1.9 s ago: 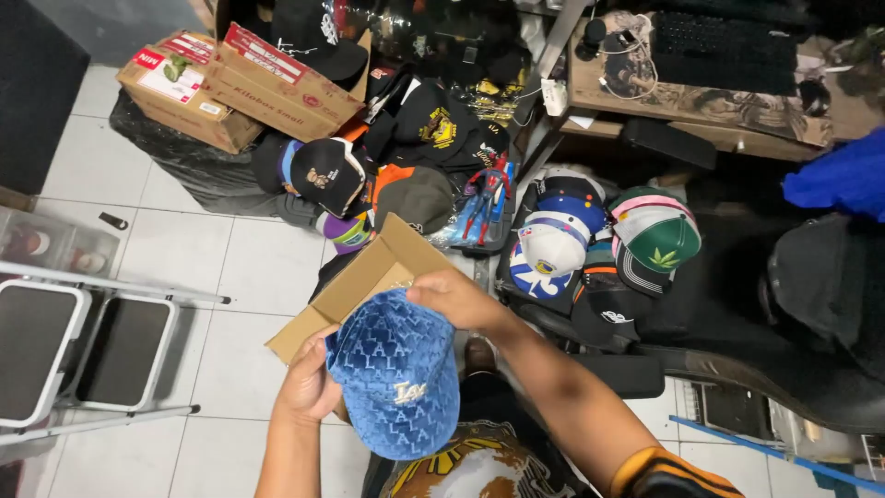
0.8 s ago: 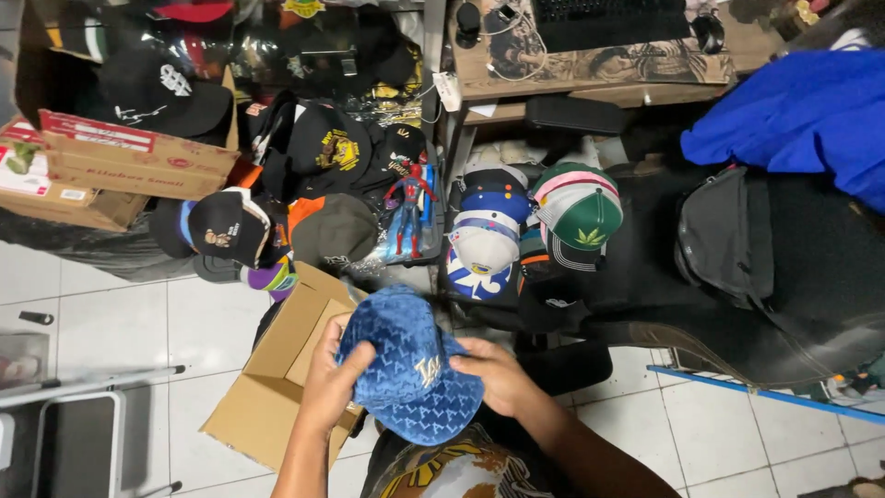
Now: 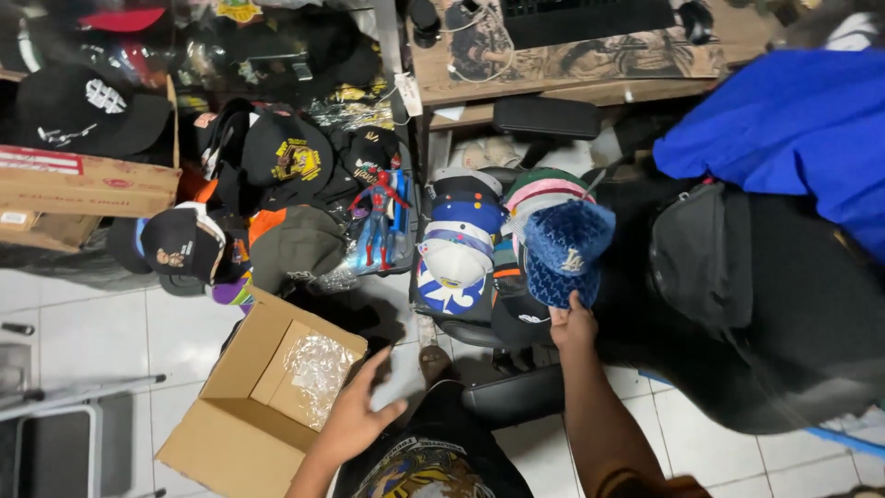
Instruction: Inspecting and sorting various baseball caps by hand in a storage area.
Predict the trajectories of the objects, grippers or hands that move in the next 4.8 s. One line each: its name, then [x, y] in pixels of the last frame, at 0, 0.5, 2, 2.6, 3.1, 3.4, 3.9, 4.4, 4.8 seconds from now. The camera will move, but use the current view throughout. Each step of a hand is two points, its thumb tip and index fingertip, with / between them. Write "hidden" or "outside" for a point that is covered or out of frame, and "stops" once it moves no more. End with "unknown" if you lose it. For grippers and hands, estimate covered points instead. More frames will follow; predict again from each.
blue patterned LA cap: [567, 249] [551, 246] hidden hidden hidden [487, 304] stops
olive gray cap with R logo: [301, 246] [301, 246] [295, 263] [301, 264] [252, 268] [221, 441] outside outside outside
olive gray cap with R logo: hidden hidden hidden [287, 284] [234, 287] [225, 456] outside outside outside
orange NY cap: [265, 223] [265, 223] [260, 244] [267, 246] [191, 234] [124, 465] outside outside outside
left hand: [400, 411]/[387, 352] [348, 493]/[336, 457] unknown
right hand: [575, 296]/[573, 293] [559, 259]/[557, 259] [321, 280]/[330, 228] [330, 264]/[336, 251] [304, 243]/[301, 232] [256, 358]/[252, 356] [278, 412]/[280, 394] outside outside

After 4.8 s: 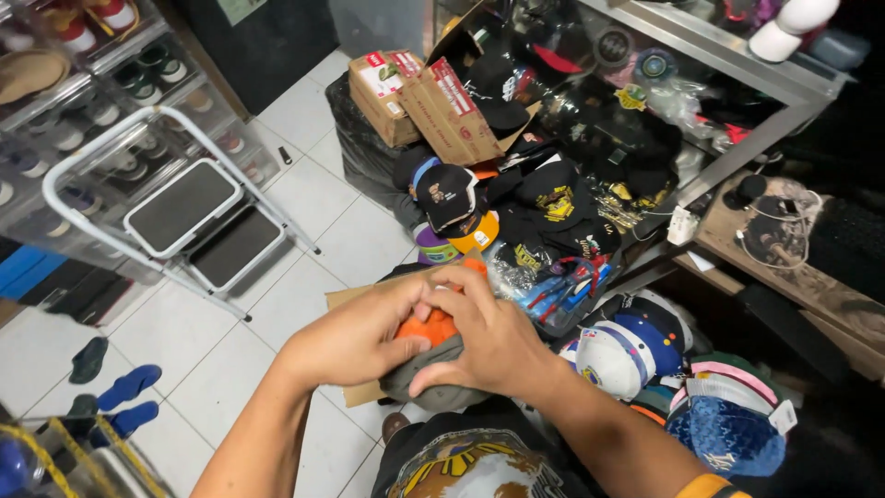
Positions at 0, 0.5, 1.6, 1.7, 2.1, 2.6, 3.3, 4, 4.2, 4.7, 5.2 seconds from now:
olive gray cap with R logo: [436, 380] [452, 373] [400, 326] [415, 348] [419, 382] [440, 378] [455, 375] [451, 345] [439, 344] [434, 341] [415, 332]
olive gray cap with R logo: [396, 351] [374, 324] hidden hidden hidden [392, 327] [388, 334] [378, 327] [368, 336] [375, 327] [389, 349]
orange NY cap: [434, 318] [396, 274] [378, 249] [402, 263] [418, 293] [422, 296] [407, 302] [364, 308] [365, 306] [377, 307] [344, 350]
left hand: [425, 346]/[421, 321] [350, 344]/[400, 289] [341, 338]/[375, 326] [354, 347]/[389, 335] [360, 362]/[395, 358] [378, 392]/[398, 369] [386, 384]/[399, 366] [369, 373]/[366, 340] [354, 360]/[363, 341] [380, 352]/[384, 357] [358, 350]/[364, 358]
right hand: [408, 391]/[428, 297] [418, 295]/[441, 224] [457, 386]/[479, 345] [451, 369]/[482, 311] [451, 383]/[477, 309] [506, 360]/[483, 334] [505, 353]/[492, 336] [526, 311]/[501, 309] [501, 305]/[475, 303] [485, 304]/[462, 303] [451, 329]/[442, 290]

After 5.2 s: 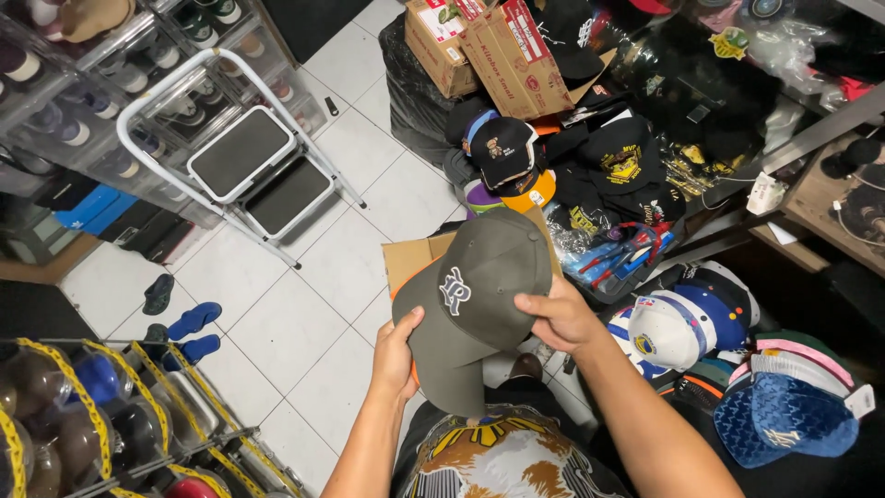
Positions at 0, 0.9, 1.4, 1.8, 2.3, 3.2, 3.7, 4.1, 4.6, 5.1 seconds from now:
olive gray cap with R logo: [477, 297] [453, 270] [462, 265] [504, 256] [578, 271] [812, 405] [790, 442] [748, 446] [787, 450] hidden
olive gray cap with R logo: [447, 313] [477, 361] [487, 375] [495, 385] [465, 345] [486, 334] [497, 328] [504, 325] [510, 300] [441, 244]
orange NY cap: [402, 311] [391, 308] [403, 318] [432, 309] [427, 316] [453, 299] [470, 290] [472, 291] [462, 322] [378, 225]
left hand: [417, 311]/[422, 320] [423, 318]/[435, 318] [449, 333]/[457, 327] [470, 334]/[479, 340] [448, 336]/[460, 329] [462, 326]/[474, 323] [477, 326]/[484, 320] [481, 322]/[493, 316] [465, 294]/[464, 265] [383, 251]/[398, 231]
right hand: [518, 297]/[508, 256] [518, 293]/[540, 263] [490, 326]/[484, 339] [499, 331]/[501, 321] [646, 339]/[639, 324] [776, 460]/[771, 453] [777, 460]/[774, 487] [750, 447]/[734, 454] [665, 383]/[663, 375] [502, 309]/[492, 294]

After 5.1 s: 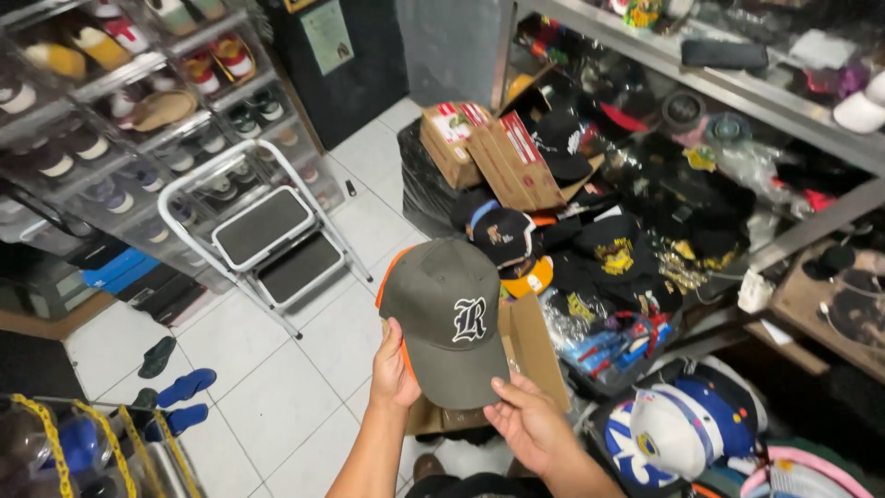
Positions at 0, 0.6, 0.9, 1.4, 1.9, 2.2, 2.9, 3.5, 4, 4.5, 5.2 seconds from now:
olive gray cap with R logo: [445, 318] [432, 386] [445, 391] [449, 342] [458, 316] [471, 312] [460, 298] [449, 306] [448, 309] [455, 347] [453, 358]
orange NY cap: [390, 297] [416, 307] [433, 311] [418, 418] [417, 402] [442, 403] [449, 420] [416, 435] [416, 432] [400, 444] [373, 459]
left hand: [392, 322]/[407, 304] [385, 351]/[402, 336] [394, 356]/[404, 336] [379, 373]/[388, 358] [397, 338]/[414, 340] [409, 329]/[432, 337] [404, 343]/[434, 352] [399, 361]/[412, 348] [412, 358]/[425, 363] [415, 367]/[426, 374] [404, 380]/[418, 392]
right hand: [500, 384]/[492, 370] [482, 346]/[478, 332] [487, 330]/[463, 333] [519, 284]/[484, 291] [505, 315]/[489, 297] [531, 287]/[486, 284] [466, 262]/[444, 251] [469, 251]/[471, 250] [435, 373]/[443, 316] [463, 317]/[463, 311] [476, 325]/[469, 309]

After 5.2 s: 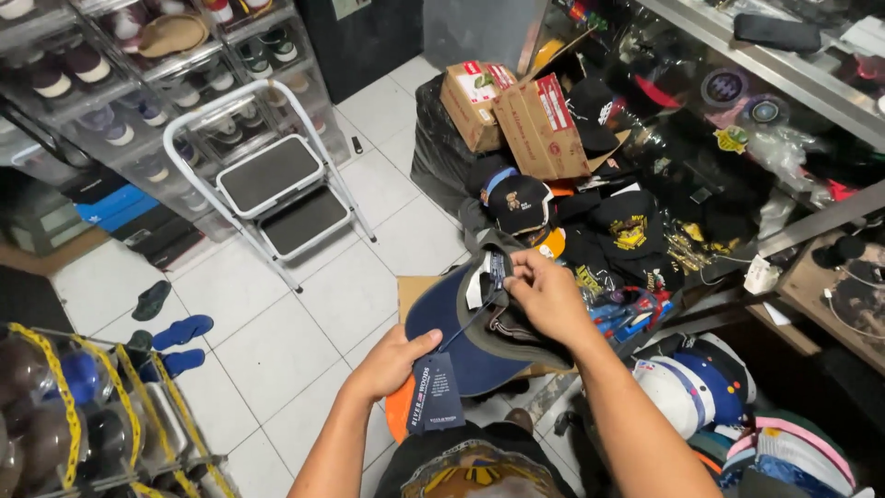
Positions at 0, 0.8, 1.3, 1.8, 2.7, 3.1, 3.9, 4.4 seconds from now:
olive gray cap with R logo: [484, 318] [474, 347] [480, 351] [480, 337] [740, 430] outside outside outside
orange NY cap: [400, 409] [395, 442] [398, 444] [413, 456] [471, 375] [516, 359] [499, 365] [512, 353]
left hand: [434, 336]/[445, 349] [425, 365]/[423, 390] [430, 367]/[423, 398] [449, 375]/[445, 384] [478, 382]/[473, 376] [517, 371]/[514, 364] [501, 379]/[498, 373] [490, 344]/[465, 304]
right hand: [510, 287]/[504, 271] [512, 300]/[496, 282] [512, 307]/[499, 287] [471, 339]/[476, 307] [735, 495]/[743, 478] outside outside outside

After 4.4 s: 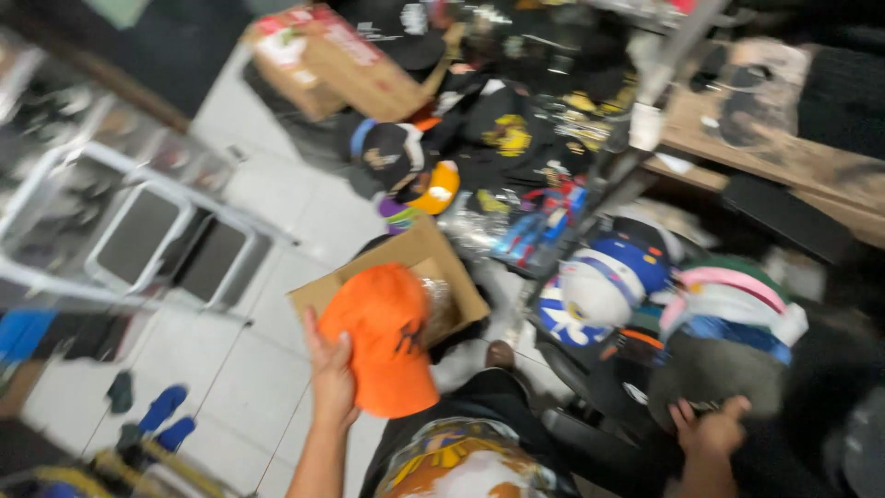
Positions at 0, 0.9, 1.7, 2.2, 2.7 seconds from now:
orange NY cap: [380, 336] [332, 331] [571, 322] [725, 330] [747, 334]
left hand: [349, 342]/[316, 312] [268, 343]/[313, 314] [364, 333]/[394, 329] [374, 366]/[391, 355] [377, 358]/[393, 353]
right hand: [747, 398]/[724, 398] [385, 391]/[377, 373] [576, 385]/[578, 374] [721, 389]/[715, 394] [780, 395]/[766, 382]

